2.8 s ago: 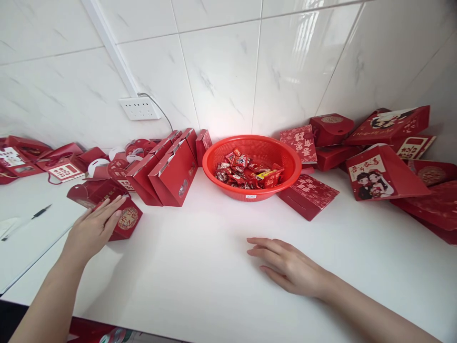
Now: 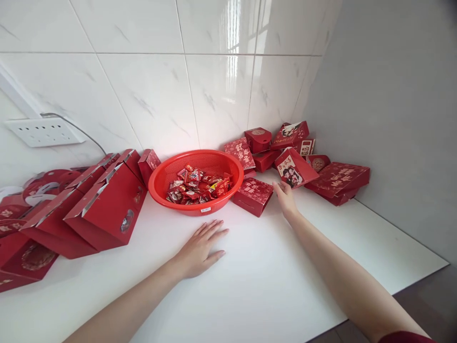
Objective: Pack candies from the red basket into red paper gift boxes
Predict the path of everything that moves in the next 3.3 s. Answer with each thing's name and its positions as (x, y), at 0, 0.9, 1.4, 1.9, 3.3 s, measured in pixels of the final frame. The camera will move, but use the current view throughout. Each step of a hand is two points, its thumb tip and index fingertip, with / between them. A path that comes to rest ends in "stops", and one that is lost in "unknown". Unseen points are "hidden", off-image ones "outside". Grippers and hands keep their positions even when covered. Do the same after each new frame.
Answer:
red floral paper gift box: (253, 195) (246, 244) (224, 255) (222, 255) (214, 242)
left hand: (223, 253)/(229, 231) (238, 257)/(232, 228) (217, 257)/(195, 226) (204, 244)/(216, 241) (202, 234)/(229, 228)
right hand: (273, 183)/(279, 182) (267, 205)/(261, 201) (240, 251)/(233, 234) (236, 245)/(230, 229) (230, 242)/(224, 233)

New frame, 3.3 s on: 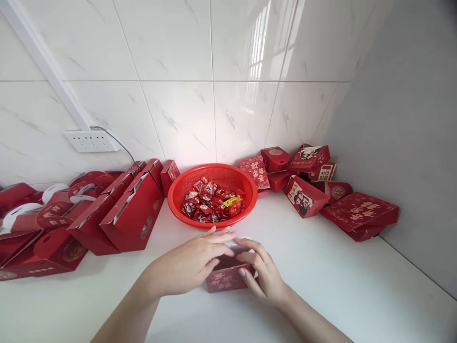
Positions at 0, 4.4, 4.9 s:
red floral paper gift box: (230, 270) (231, 253) (235, 256)
left hand: (219, 259)/(244, 259) outside/(258, 329) (238, 267)/(239, 267)
right hand: (243, 269)/(238, 260) (239, 273)/(245, 240) (241, 272)/(242, 241)

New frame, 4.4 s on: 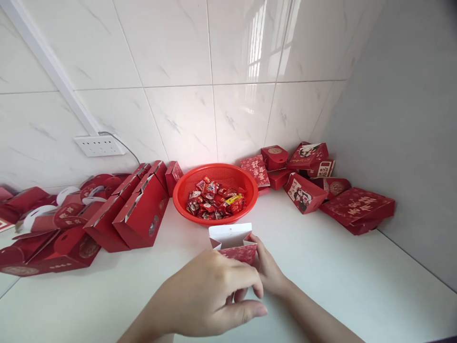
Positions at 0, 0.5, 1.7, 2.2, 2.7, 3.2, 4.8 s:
red floral paper gift box: (234, 248) (239, 249) (227, 245) (223, 251) (222, 243) (222, 244) (216, 237)
left hand: (265, 318)/(259, 306) (241, 255)/(242, 256) (212, 246)/(217, 240) (209, 258)/(209, 250) (210, 248)/(210, 238) (210, 247)/(211, 238) unknown
right hand: (243, 265)/(247, 235) (244, 263)/(244, 235) (234, 203)/(232, 214) (228, 207)/(219, 199) (235, 214)/(224, 198) (227, 215)/(225, 201) (228, 193)/(222, 187)

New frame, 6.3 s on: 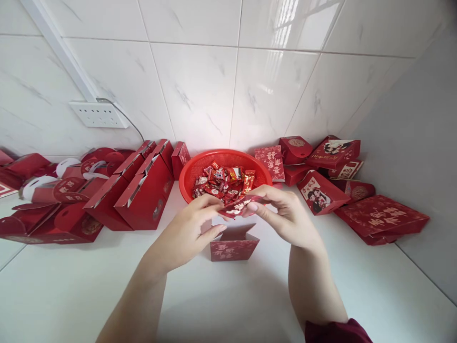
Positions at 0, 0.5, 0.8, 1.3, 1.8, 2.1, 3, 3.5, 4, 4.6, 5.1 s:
dark red and white candy packet: (238, 206) (247, 230) hidden hidden hidden hidden hidden hidden hidden hidden hidden
shiny red and gold candy packet: hidden hidden hidden hidden hidden hidden hidden (203, 185) (223, 188) (229, 197) (231, 211)
right hand: (248, 208)/(243, 208) (254, 228)/(253, 228) (246, 219)/(236, 222) (227, 222)/(225, 224) (207, 184)/(206, 179) (214, 187)/(204, 180) (224, 194)/(212, 192) (210, 190)/(210, 190) (233, 192)/(234, 196) (246, 210)/(248, 214) (241, 201)/(243, 214)

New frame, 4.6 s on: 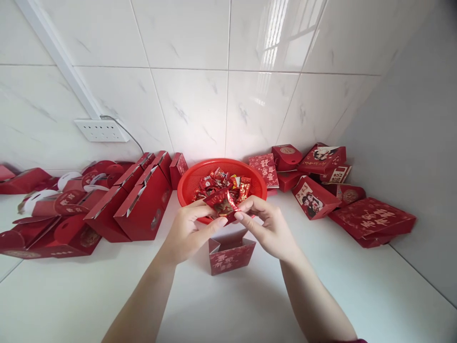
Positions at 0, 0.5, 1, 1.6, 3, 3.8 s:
shiny red and gold candy packet: (223, 204) (225, 217) (221, 212) (240, 201) hidden hidden
left hand: (224, 218)/(226, 218) (215, 218)/(202, 229) (210, 205)/(209, 208) (221, 253)/(234, 241) (202, 182)/(201, 179) (213, 189)/(209, 190)
right hand: (238, 215)/(240, 219) (233, 207)/(237, 219) (236, 210)/(238, 222) (253, 200)/(252, 208) (259, 211)/(253, 215) (252, 224)/(250, 229)

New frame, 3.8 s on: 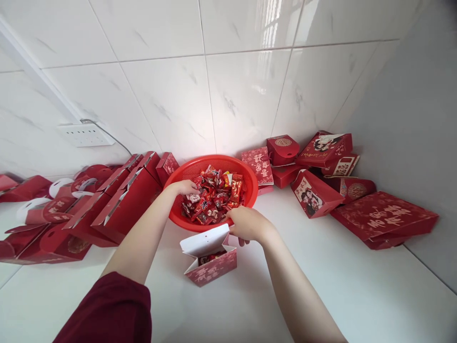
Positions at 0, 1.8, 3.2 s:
right hand: (236, 231)/(235, 236) (235, 228)/(234, 234) (231, 230)/(226, 231)

